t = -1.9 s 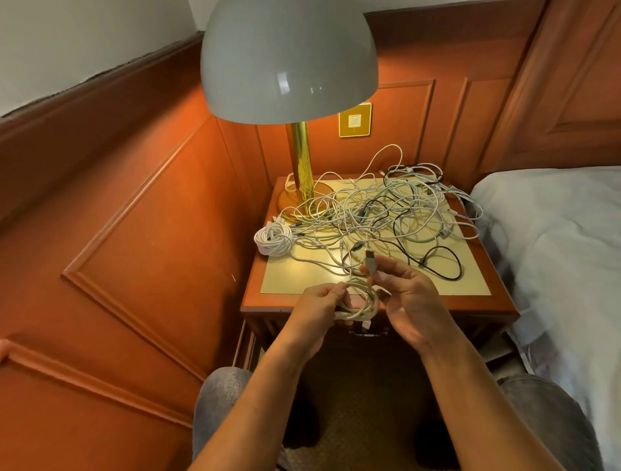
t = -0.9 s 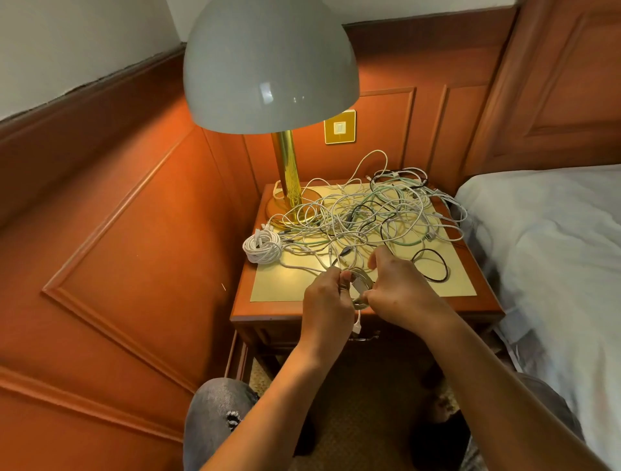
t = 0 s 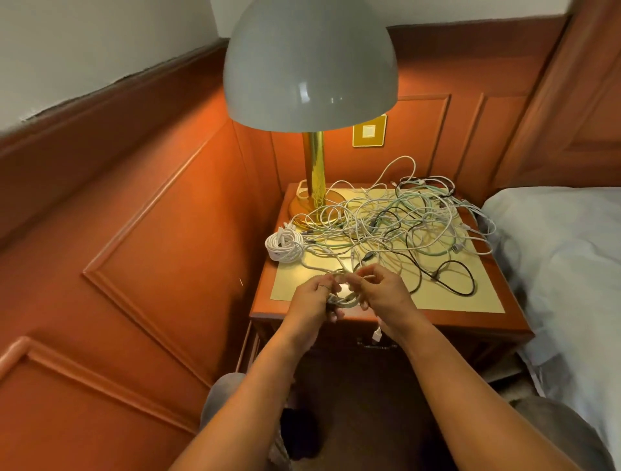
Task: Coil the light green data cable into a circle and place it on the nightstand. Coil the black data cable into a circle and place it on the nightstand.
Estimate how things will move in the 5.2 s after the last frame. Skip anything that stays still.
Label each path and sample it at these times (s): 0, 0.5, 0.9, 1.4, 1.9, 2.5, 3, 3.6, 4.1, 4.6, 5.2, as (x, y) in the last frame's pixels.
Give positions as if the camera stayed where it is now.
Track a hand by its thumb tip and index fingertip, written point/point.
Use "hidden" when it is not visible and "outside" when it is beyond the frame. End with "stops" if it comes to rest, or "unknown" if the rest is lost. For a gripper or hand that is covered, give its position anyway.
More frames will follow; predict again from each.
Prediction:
light green data cable: (343, 289) (284, 276) (276, 271) stops
black data cable: (408, 254) (408, 254) (408, 254) (408, 254) (408, 254) (405, 249) (416, 230) (375, 306) (375, 311) (392, 230) (363, 232)
left hand: (331, 276)/(342, 289) (274, 276)/(284, 275) (263, 275)/(268, 272) (264, 272)/(263, 265) (354, 262)/(354, 255) (358, 276)/(357, 260) (368, 208)/(401, 229) (370, 228)/(388, 237) (369, 233)/(384, 250) (385, 234)/(389, 260) (353, 212)/(380, 207)
right hand: (344, 277)/(351, 277) (302, 280)/(302, 272) (293, 275)/(290, 269) (313, 272)/(306, 269) (412, 258)/(403, 258) (425, 250)/(421, 253) (416, 244)/(414, 241) (375, 343)/(370, 352) (376, 316)/(366, 334) (381, 220)/(415, 225) (367, 274)/(356, 295)

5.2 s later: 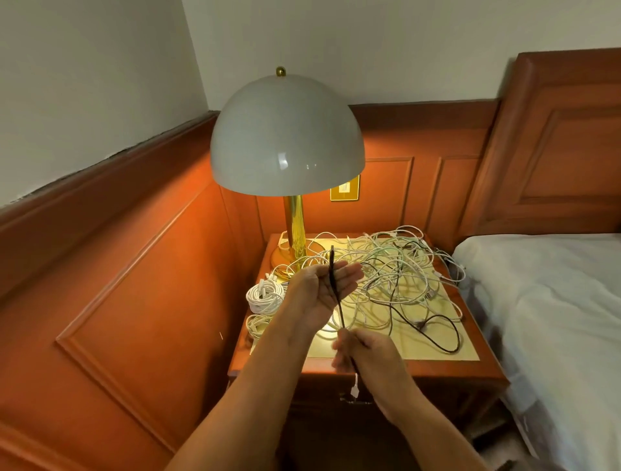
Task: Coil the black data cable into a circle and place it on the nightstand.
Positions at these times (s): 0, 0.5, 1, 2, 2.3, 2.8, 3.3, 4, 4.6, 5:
black data cable: (336, 289) (326, 282) (329, 286) (336, 297) (332, 278) (309, 259) (321, 261) (350, 306) (356, 310) (358, 345)
left hand: (328, 269)/(351, 265) (328, 261)/(347, 266) (335, 271)/(345, 275) (338, 288)/(350, 299) (326, 267)/(346, 263) (303, 252)/(328, 246) (320, 243)/(340, 252) (356, 288)/(367, 303) (347, 290)/(369, 290) (356, 317)/(377, 332)
right hand: (342, 330)/(332, 351) (347, 296)/(375, 327) (340, 278)/(333, 283) (346, 263)/(348, 264) (349, 308)/(332, 300) (360, 322)/(352, 337) (373, 284)/(370, 298) (386, 228)/(389, 229) (370, 364)/(356, 363) (364, 352)/(359, 366)

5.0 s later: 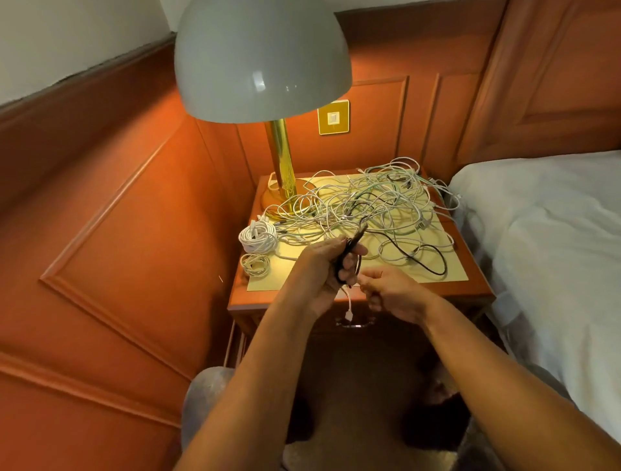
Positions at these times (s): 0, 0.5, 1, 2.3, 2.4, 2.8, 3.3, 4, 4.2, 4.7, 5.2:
black data cable: (344, 264) (339, 274) (339, 273) (335, 272) (336, 271) (350, 272) (363, 290) (356, 283) (354, 285) (351, 290) (351, 284)
left hand: (344, 241)/(364, 253) (337, 253)/(353, 259) (329, 252)/(345, 254) (327, 275)/(332, 279) (327, 274)/(332, 278) (340, 271)/(345, 275) (352, 287)/(357, 291) (345, 281)/(353, 287) (343, 282)/(351, 287) (342, 287)/(350, 293) (345, 279)/(348, 289)
right hand: (355, 277)/(350, 289) (351, 250)/(348, 258) (353, 268)/(339, 281) (369, 293)/(358, 293) (373, 294)/(362, 294) (381, 292)/(372, 290) (382, 275)/(384, 265) (390, 298)/(374, 296) (385, 299)/(370, 294) (378, 283)/(365, 276) (345, 279)/(340, 257)

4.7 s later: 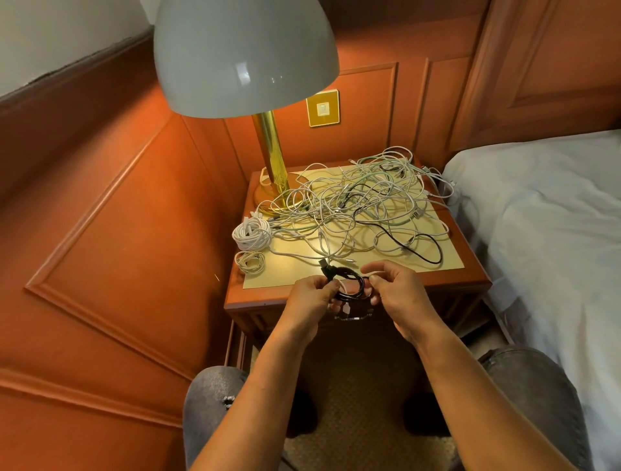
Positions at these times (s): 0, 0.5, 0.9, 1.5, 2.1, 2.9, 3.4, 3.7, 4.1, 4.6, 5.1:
black data cable: (346, 284) (346, 277) (343, 283) (349, 269) (352, 278) (345, 278) (330, 268) (314, 267) (272, 279) (246, 256) (247, 260)
left hand: (338, 281)/(346, 286) (340, 272)/(343, 282) (335, 279)/(339, 288) (339, 264)/(346, 267) (342, 271)/(347, 274) (338, 272)/(339, 284) (320, 266)/(323, 276) (304, 264)/(309, 273) (257, 281)/(260, 274) (231, 258)/(231, 252) (233, 259)/(232, 255)
right hand: (373, 275)/(360, 268) (340, 272)/(334, 251) (350, 240)/(350, 237) (375, 256)/(362, 259) (369, 275)/(356, 270) (344, 249)/(338, 247) (341, 243)/(338, 246) (330, 260)/(327, 255) (285, 273)/(283, 269) (257, 251)/(254, 248) (256, 252)/(253, 249)

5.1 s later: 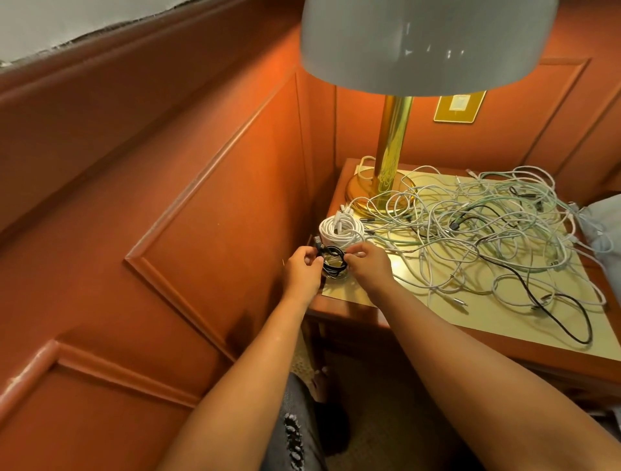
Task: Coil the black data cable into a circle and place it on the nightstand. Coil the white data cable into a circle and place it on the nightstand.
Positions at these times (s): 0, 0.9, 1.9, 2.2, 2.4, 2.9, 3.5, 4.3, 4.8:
white data cable: hidden hidden (458, 237) (473, 239) (492, 223) (525, 224) (540, 309) (485, 274) (509, 259)
left hand: (318, 257)/(317, 252) (373, 257)/(373, 245) (482, 254)/(474, 247) (478, 217)/(474, 230) (501, 179)/(507, 199) (533, 125)/(562, 132) (488, 279)/(530, 322) (501, 240)/(531, 253) (526, 252)/(532, 288)
right hand: (345, 256)/(343, 253) (443, 266)/(434, 261) (522, 238)/(522, 254) (528, 239)/(534, 233) (517, 223)/(514, 187) (528, 244)/(514, 255) (578, 292)/(563, 290) (476, 319)/(457, 333) (506, 238)/(528, 247)

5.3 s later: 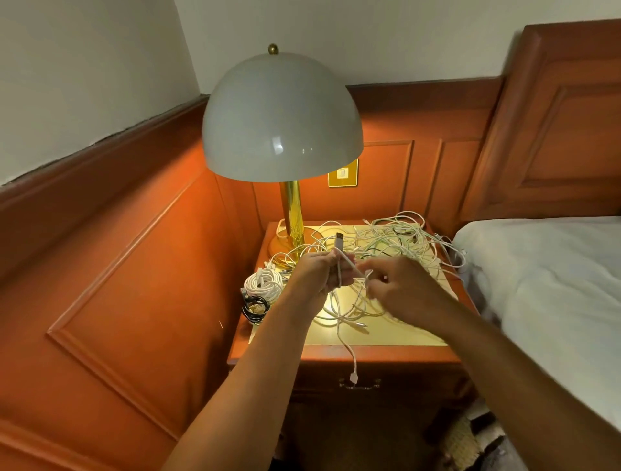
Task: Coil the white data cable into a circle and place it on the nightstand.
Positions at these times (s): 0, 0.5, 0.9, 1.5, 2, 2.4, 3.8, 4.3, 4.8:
white data cable: (341, 262) (329, 259) (341, 262) (331, 250) (329, 245) (355, 272) (347, 267) (332, 250) (334, 252)
left hand: (334, 253)/(353, 259) (320, 239)/(342, 237) (346, 249)/(361, 258) (329, 239)/(346, 239) (323, 228)/(344, 226) (360, 259)/(374, 272) (351, 251)/(365, 265) (323, 244)/(345, 238) (331, 238)/(352, 238)
right hand: (366, 281)/(352, 273) (349, 322)/(336, 330) (360, 232)/(358, 240) (363, 264)/(346, 264) (350, 311)/(337, 321) (365, 225)/(371, 229) (350, 224)/(361, 226) (346, 280)/(347, 299) (353, 273)/(376, 300)

